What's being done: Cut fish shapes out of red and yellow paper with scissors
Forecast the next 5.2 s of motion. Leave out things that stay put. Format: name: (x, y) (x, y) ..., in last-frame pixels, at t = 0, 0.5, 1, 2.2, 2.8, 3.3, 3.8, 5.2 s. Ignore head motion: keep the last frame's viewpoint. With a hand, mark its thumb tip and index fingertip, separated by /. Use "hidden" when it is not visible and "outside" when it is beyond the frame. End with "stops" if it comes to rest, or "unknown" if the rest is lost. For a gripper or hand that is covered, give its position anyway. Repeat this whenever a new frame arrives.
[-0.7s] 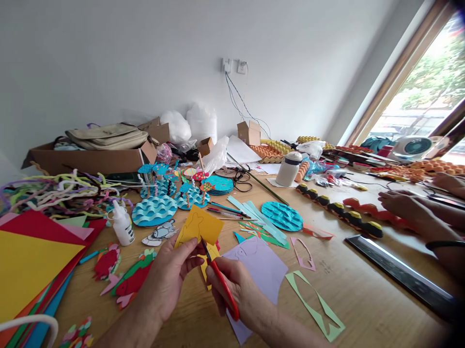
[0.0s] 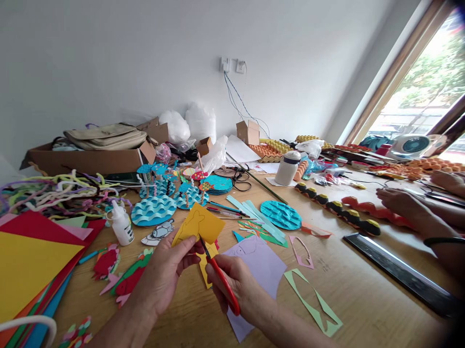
yellow paper with fish drawing: (199, 227) (200, 228) (201, 235) (203, 238) (203, 236) (203, 237) (204, 237) (194, 224)
left hand: (199, 235)/(201, 231) (199, 234)/(199, 234) (198, 235)/(199, 233) (197, 234)/(199, 236) (197, 234)/(201, 231) (198, 235)/(200, 233) (198, 233)/(200, 234) (187, 231)/(181, 224)

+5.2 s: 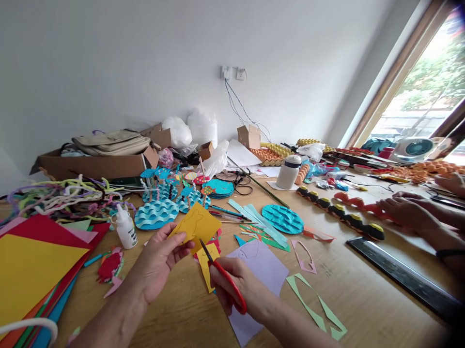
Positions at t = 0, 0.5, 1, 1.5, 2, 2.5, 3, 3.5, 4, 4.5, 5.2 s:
yellow paper with fish drawing: (196, 227) (198, 233) (199, 235) (198, 237) (199, 238) stops
left hand: (189, 234)/(183, 227) (201, 241)/(200, 226) (204, 242)/(203, 227) (204, 239)/(204, 220) (203, 240)/(204, 224) (203, 239)/(205, 223) (204, 238)/(206, 223) (205, 240)/(208, 225) (204, 239)/(208, 227) stops
right hand: (204, 269)/(213, 288) (204, 262)/(214, 287) (209, 260)/(215, 287) (207, 263)/(213, 288) (207, 262)/(213, 290) (207, 264)/(213, 292) (203, 264)/(212, 291) (204, 267)/(213, 292) (202, 265)/(212, 291) (203, 270)/(211, 291) (203, 270)/(211, 293)

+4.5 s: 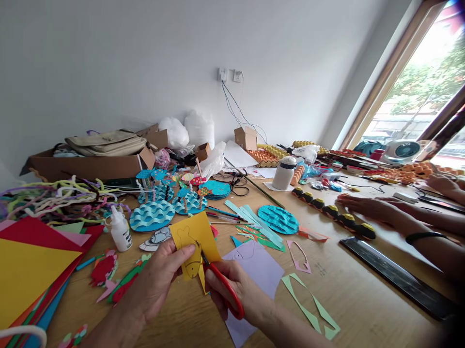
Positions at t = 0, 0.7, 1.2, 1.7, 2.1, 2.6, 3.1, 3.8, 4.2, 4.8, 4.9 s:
red-handled scissors: (218, 276) (218, 277) (218, 277) (217, 277) (218, 277) (217, 277) (231, 272) (221, 277) stops
yellow paper with fish drawing: (195, 243) (195, 243) (194, 243) (195, 243) (196, 243) (195, 244) (184, 234) (191, 249) (194, 251) (196, 247) (196, 247)
left hand: (200, 243)/(204, 232) (199, 243)/(206, 229) (200, 243)/(206, 233) (198, 239)/(203, 227) (199, 242)/(205, 232) (198, 241)/(205, 232) (188, 234)/(190, 231) (194, 246)/(199, 241) (199, 250)/(203, 242) (199, 246)/(208, 239) (199, 246)/(208, 239)
right hand: (199, 272)/(207, 293) (198, 272)/(207, 294) (199, 272)/(208, 295) (198, 272)/(209, 293) (199, 273)/(208, 295) (198, 273)/(209, 293) (213, 267)/(223, 291) (207, 276)/(215, 294) (205, 275)/(212, 294) (200, 272)/(211, 291) (200, 272)/(212, 292)

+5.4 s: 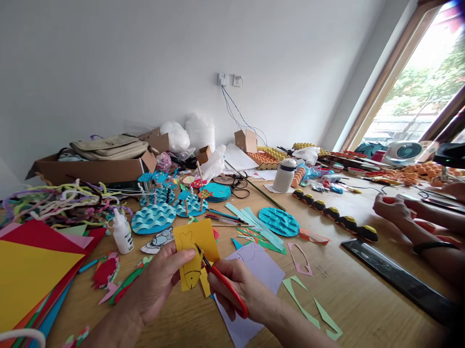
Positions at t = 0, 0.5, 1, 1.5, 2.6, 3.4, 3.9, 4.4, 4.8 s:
left hand: (199, 248)/(207, 241) (201, 249)/(208, 242) (200, 248)/(207, 239) (201, 249)/(208, 239) (196, 243)/(202, 236) (196, 245)/(205, 235) (196, 244)/(204, 235) stops

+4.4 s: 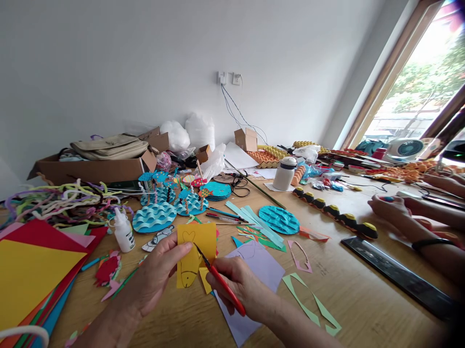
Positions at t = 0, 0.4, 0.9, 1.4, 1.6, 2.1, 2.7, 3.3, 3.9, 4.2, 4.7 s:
red-handled scissors: (217, 276) (218, 275) (217, 275) (217, 276) (217, 278) (221, 279) (220, 281) (221, 284) (221, 285) (222, 286) (224, 288)
yellow paper with fish drawing: (195, 251) (196, 252) (195, 253) (194, 254) (195, 251) (201, 251) (202, 252) (205, 252) stops
left hand: (196, 240)/(205, 230) (196, 241)/(204, 229) (196, 241)/(204, 230) (195, 238)/(202, 229) (196, 238)/(201, 227) (198, 240)/(201, 229) (199, 243)/(199, 235) (202, 244)/(200, 236) stops
right hand: (205, 277)/(220, 289) (207, 276)/(217, 290) (206, 277)/(221, 289) (205, 277)/(215, 291) (200, 275)/(211, 292) (202, 263)/(207, 291) (203, 264)/(205, 292) (203, 265)/(206, 291) (201, 273)/(204, 290) (204, 269)/(198, 289) (203, 270)/(198, 291)

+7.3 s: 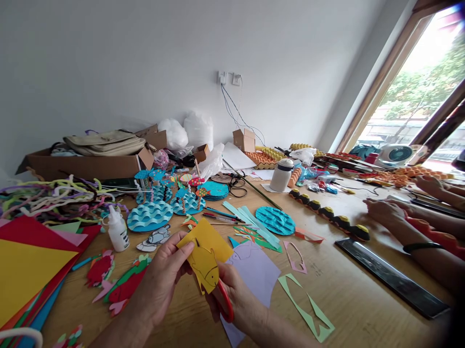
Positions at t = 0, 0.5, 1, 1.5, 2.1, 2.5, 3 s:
yellow paper with fish drawing: (205, 251) (204, 252) (204, 253) (204, 253) (201, 258) (198, 261) (194, 262)
right hand: (198, 269)/(195, 293) (196, 270)/(205, 290) (199, 271)/(207, 292) (198, 268)/(207, 291) (198, 268)/(210, 291) (196, 271)/(210, 293) (194, 273)/(203, 294)

